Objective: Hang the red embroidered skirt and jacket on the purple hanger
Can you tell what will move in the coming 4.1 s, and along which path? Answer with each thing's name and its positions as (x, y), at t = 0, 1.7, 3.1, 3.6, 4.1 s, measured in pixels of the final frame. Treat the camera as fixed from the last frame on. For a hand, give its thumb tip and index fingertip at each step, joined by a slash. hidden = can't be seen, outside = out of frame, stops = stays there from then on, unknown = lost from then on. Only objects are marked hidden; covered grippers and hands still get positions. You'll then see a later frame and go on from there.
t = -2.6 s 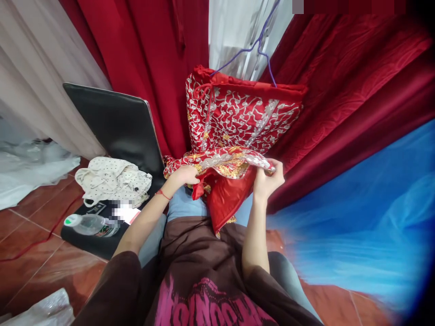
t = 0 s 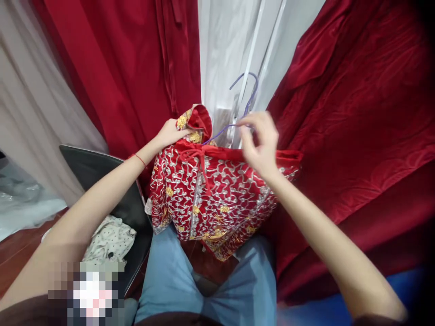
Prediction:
red and gold embroidered jacket: (190, 127) (216, 136) (226, 142) (220, 144) (216, 145)
left hand: (195, 131)/(191, 129) (181, 122)/(176, 114) (155, 127)/(153, 121) (164, 157)/(161, 146) (178, 179)/(175, 173)
right hand: (240, 126)/(232, 129) (242, 131)/(250, 141) (305, 138)/(309, 142) (287, 148)/(294, 150) (254, 168)/(276, 157)

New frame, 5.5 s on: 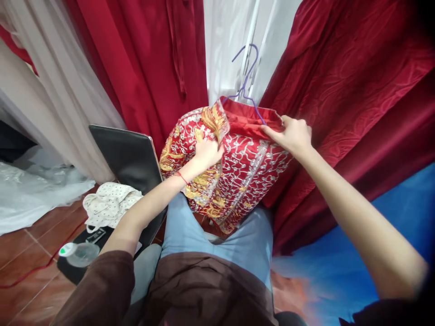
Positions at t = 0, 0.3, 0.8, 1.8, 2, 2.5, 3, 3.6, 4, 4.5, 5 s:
red and gold embroidered jacket: (207, 154) (211, 152) (248, 154) (226, 158) (224, 156) (222, 147) (219, 145) (220, 152) (216, 152) (222, 148) (226, 143)
left hand: (220, 148)/(214, 149) (260, 128)/(257, 114) (265, 110)/(259, 117) (255, 116)/(257, 117) (249, 122)/(258, 117) (268, 139)/(273, 137) (269, 118)/(273, 113) (203, 115)/(197, 119) (200, 109)/(193, 119) (203, 122)/(196, 118) (193, 187)/(195, 190)
right hand: (262, 125)/(273, 128) (271, 118)/(271, 129) (285, 139)/(295, 149) (249, 166)/(250, 164) (250, 159)/(251, 159) (293, 119)/(292, 131) (277, 134)/(274, 140) (235, 137)/(232, 144) (223, 129)/(220, 137) (221, 141)/(220, 148) (249, 198)/(244, 201)

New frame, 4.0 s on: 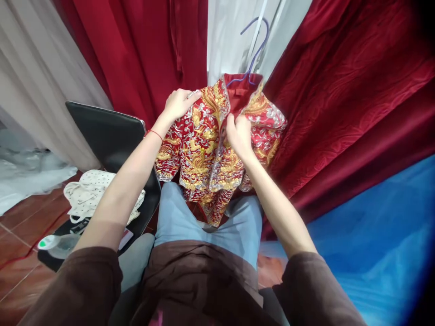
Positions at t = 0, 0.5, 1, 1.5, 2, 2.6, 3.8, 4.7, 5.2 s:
red and gold embroidered jacket: (216, 140) (223, 137) (224, 131) (223, 136) (223, 141) (224, 146) (228, 142) (226, 136) (224, 136)
left hand: (203, 89)/(193, 102) (205, 105)/(196, 101) (189, 176)/(191, 179) (200, 188)/(199, 187) (203, 174)/(200, 175) (231, 105)/(227, 100) (198, 95)/(190, 110) (198, 170)/(190, 164) (200, 185)/(200, 183)
right hand: (225, 115)/(220, 124) (222, 128)/(220, 136) (244, 188)/(238, 191) (213, 191)/(213, 195) (221, 185)/(222, 186) (234, 103)/(236, 103) (290, 114)/(287, 124) (216, 191)/(216, 195) (213, 193)/(215, 194)

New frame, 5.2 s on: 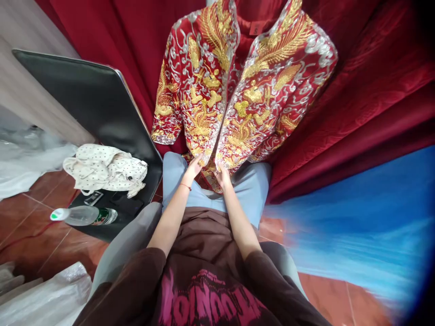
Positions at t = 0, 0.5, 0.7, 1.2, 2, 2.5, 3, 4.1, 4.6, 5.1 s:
left hand: (203, 154)/(203, 152) (208, 163)/(207, 161) (210, 166)/(208, 162) (212, 165)/(212, 160) (212, 165)/(212, 161) (213, 165)/(212, 161) (215, 167)/(213, 160) (217, 168)/(215, 162) (218, 168)/(217, 165) unknown

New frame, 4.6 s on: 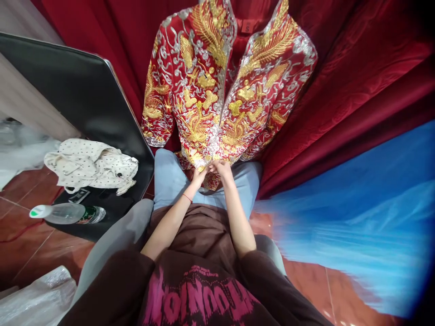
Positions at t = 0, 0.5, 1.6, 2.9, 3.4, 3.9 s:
red and gold embroidered jacket: (224, 91) (223, 89) (222, 94) (227, 97) (226, 99) (224, 101)
right hand: (211, 158)/(212, 164) (212, 132)/(213, 142) (228, 52)/(235, 75) (289, 35)/(293, 51) (271, 120)/(280, 114) (287, 143)/(295, 149)

